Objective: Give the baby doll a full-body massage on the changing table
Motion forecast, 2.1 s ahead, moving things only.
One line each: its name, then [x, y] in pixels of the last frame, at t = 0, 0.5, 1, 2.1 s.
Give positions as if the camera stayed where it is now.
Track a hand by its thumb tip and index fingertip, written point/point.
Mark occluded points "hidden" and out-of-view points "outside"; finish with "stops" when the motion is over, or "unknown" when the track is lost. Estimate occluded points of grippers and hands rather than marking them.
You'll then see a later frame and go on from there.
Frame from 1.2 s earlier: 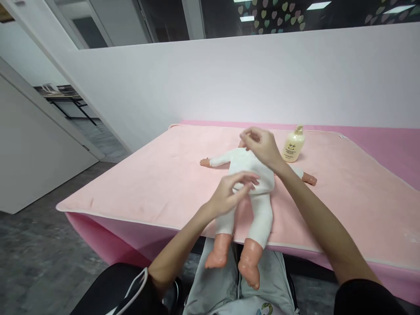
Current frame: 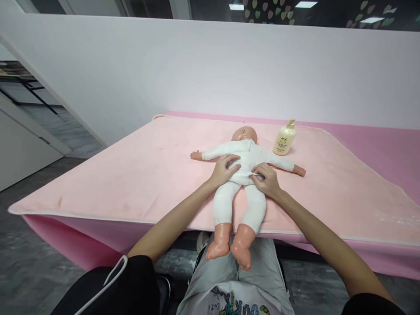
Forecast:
left hand: [240, 165]/[241, 160] [241, 164]/[242, 165] [242, 159]/[241, 155] [242, 150]/[243, 149]
right hand: [252, 175]/[254, 179] [253, 166]/[253, 158] [249, 163]/[251, 167] [254, 155]/[249, 154]

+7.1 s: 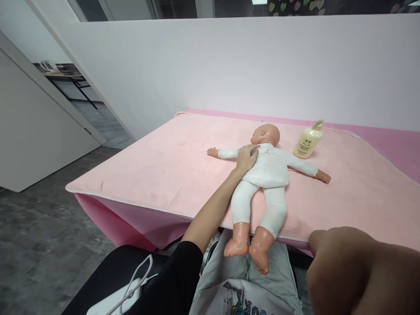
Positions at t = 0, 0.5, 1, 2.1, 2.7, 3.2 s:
left hand: [256, 151]/[260, 147] [256, 152]/[259, 147] [252, 152]/[254, 152] [238, 154]/[238, 151] unknown

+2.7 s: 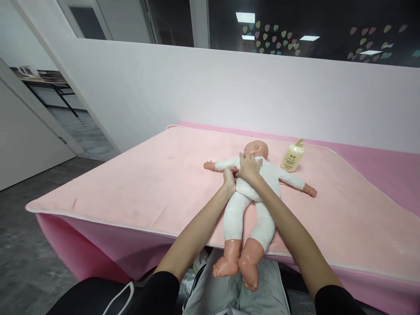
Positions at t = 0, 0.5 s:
baby doll with white cloth body: [253, 189] [263, 192]
right hand: [239, 171]/[240, 155] [248, 171]/[246, 158]

